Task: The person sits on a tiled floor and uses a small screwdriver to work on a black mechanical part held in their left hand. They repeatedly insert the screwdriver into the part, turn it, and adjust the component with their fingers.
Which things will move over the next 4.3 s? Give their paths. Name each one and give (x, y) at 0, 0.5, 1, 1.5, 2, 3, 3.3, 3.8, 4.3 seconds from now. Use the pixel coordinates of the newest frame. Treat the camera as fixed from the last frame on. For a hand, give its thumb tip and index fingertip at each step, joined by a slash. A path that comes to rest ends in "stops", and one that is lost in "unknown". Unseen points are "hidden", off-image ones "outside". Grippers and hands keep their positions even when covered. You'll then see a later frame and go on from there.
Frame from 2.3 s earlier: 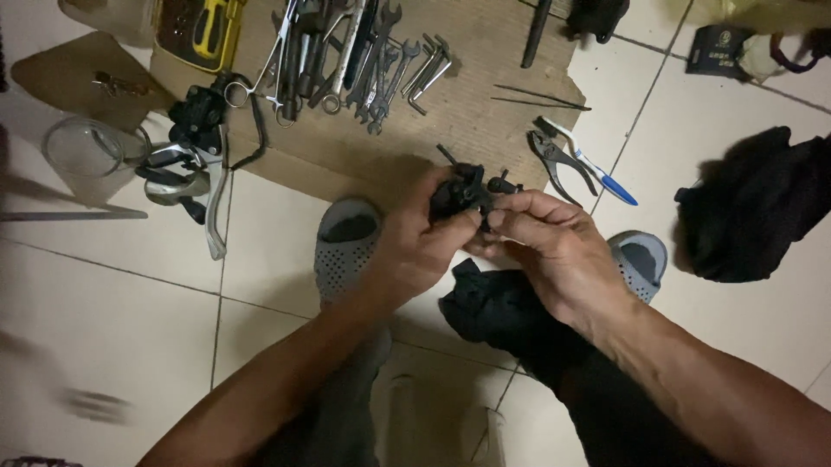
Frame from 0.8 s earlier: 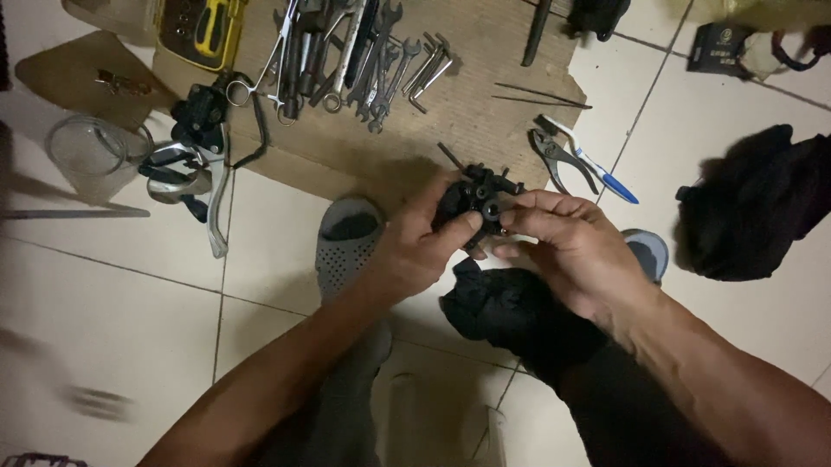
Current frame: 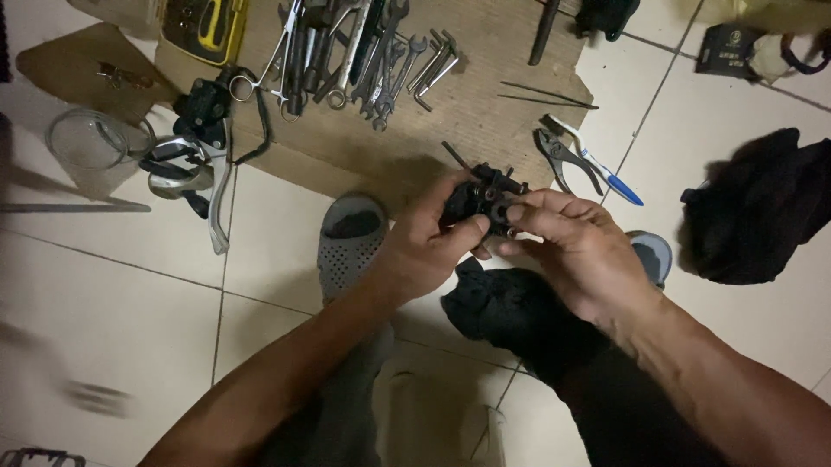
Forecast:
small black ring piece: (500, 211) (500, 216) (500, 221) (522, 201) (517, 213) (504, 227) (501, 231) (529, 204) (521, 214)
left hand: (481, 217)/(484, 178) (483, 217)/(486, 185) (481, 223)/(485, 194) (489, 224)/(492, 193) (490, 226)/(494, 189) (476, 240)/(486, 196) (477, 229)/(482, 200) (475, 219)/(484, 192) (470, 214)/(476, 186)
right hand: (502, 219)/(496, 217) (503, 222)/(497, 220) (501, 226)/(495, 218) (532, 214)/(523, 209) (524, 225)/(524, 223) (505, 227)/(504, 227) (502, 229)/(501, 231) (531, 214)/(535, 183) (525, 229)/(531, 208)

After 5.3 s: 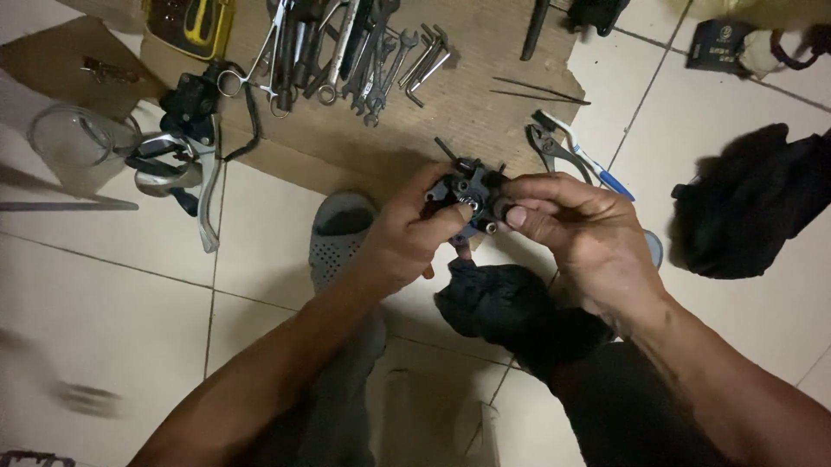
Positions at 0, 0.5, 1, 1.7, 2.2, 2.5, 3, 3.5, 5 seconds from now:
small black ring piece: (504, 208) (499, 210) (497, 213) (495, 208) (497, 206) (489, 210) (487, 210) (489, 216) (482, 205)
right hand: (507, 219)/(506, 188) (505, 231)/(500, 194) (500, 234)/(496, 202) (504, 224)/(496, 198) (507, 220)/(509, 199) (498, 219)/(501, 195) (499, 219)/(499, 197) (499, 223)/(498, 205) (486, 222)/(492, 190)

